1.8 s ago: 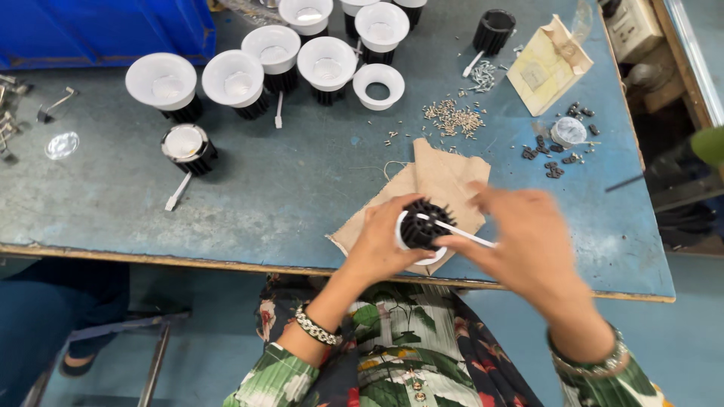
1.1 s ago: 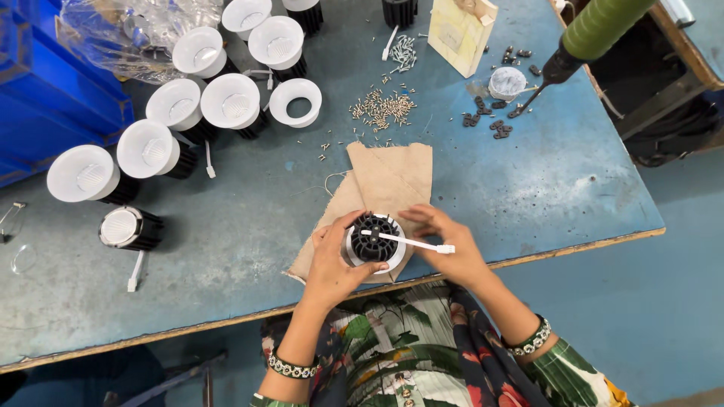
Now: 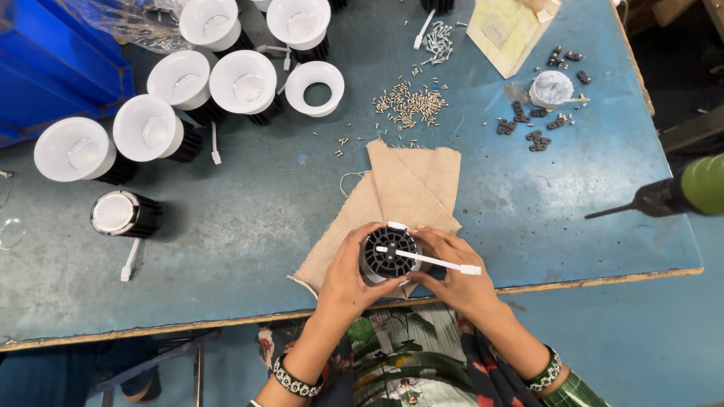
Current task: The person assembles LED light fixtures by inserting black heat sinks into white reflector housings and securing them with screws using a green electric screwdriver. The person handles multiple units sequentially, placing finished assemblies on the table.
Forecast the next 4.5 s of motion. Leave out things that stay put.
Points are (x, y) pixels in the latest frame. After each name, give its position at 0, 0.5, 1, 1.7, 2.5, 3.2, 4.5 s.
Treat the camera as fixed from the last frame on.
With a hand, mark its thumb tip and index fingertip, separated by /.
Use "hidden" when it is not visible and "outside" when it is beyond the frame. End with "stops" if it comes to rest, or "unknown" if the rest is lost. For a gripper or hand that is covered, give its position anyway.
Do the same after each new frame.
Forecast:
green electric screwdriver: (699, 189) (699, 189) outside (636, 270) (633, 305) (499, 251) (583, 184)
left hand: (404, 279)/(379, 225) (338, 163)/(335, 149) (358, 143)/(353, 141) (345, 291)/(352, 281) (404, 320)/(376, 288) (328, 267)/(324, 264) (308, 253)/(313, 241)
right hand: (411, 277)/(414, 231) outside/(706, 203) outside outside outside (532, 298)/(446, 232) outside/(630, 129)

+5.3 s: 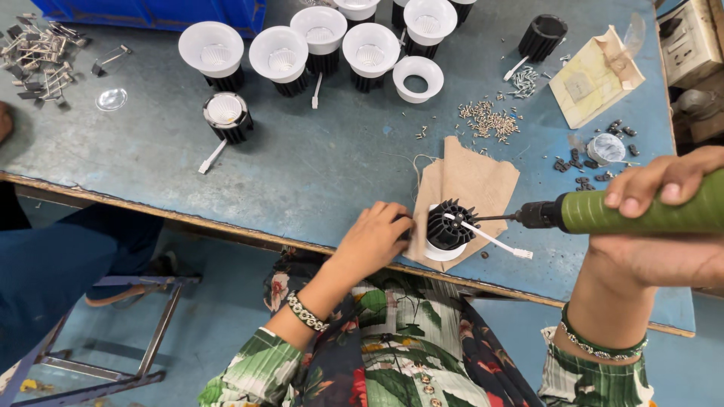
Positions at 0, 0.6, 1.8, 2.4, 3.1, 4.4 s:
green electric screwdriver: (639, 210) (643, 217) (634, 235) (569, 169) (536, 185) (536, 189)
beige cloth: (464, 196) (458, 198) (448, 198) stops
left hand: (401, 244)/(407, 227) (387, 239)/(389, 232) (429, 241)/(436, 233) (417, 215)/(408, 186) (413, 218)/(414, 188) (452, 256)/(453, 203)
right hand: outside/(673, 206) outside/(681, 212) outside/(675, 252) (690, 220)/(589, 129) (611, 218)/(564, 152) (583, 181)/(562, 162)

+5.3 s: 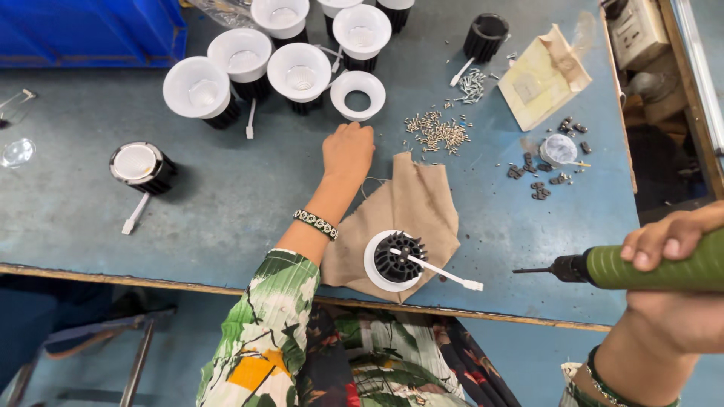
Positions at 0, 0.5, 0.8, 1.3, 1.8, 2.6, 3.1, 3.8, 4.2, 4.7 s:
black heat sink with white reflector and wire: (397, 258) (397, 258) (397, 258) (397, 258) (397, 258) (410, 260) (410, 259) (413, 259) (421, 259) (412, 264)
green electric screwdriver: (654, 265) (690, 253) (679, 254) (682, 263) (679, 264) (643, 260) (630, 257) (568, 225) (555, 221) (675, 179)
small metal screw: hidden hidden (455, 237) (456, 245) (462, 256) (437, 269) (436, 273) hidden hidden hidden
left hand: (370, 148)/(365, 142) (411, 165)/(414, 157) (444, 237)/(446, 210) (444, 243)/(449, 216) (446, 272)/(441, 210) (411, 231)/(419, 230) (410, 227)/(418, 229) (411, 224)/(417, 230) (414, 226)/(420, 233) (402, 253)/(400, 211)
right hand: outside/(686, 230) outside outside/(719, 269) outside/(723, 280) outside outside/(611, 233) (662, 300)/(562, 230) (615, 276)/(500, 214) (605, 280)/(482, 220) outside/(587, 190)

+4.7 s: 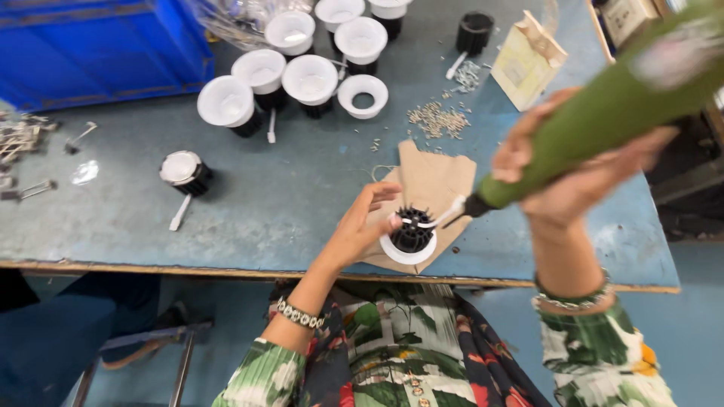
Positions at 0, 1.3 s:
black heat sink with white reflector and wire: (411, 233) (405, 219)
green electric screwdriver: (600, 113) (495, 173)
left hand: (400, 222)/(397, 188) (416, 254)/(406, 194)
right hand: (659, 147)/(539, 137) (581, 195)/(482, 166)

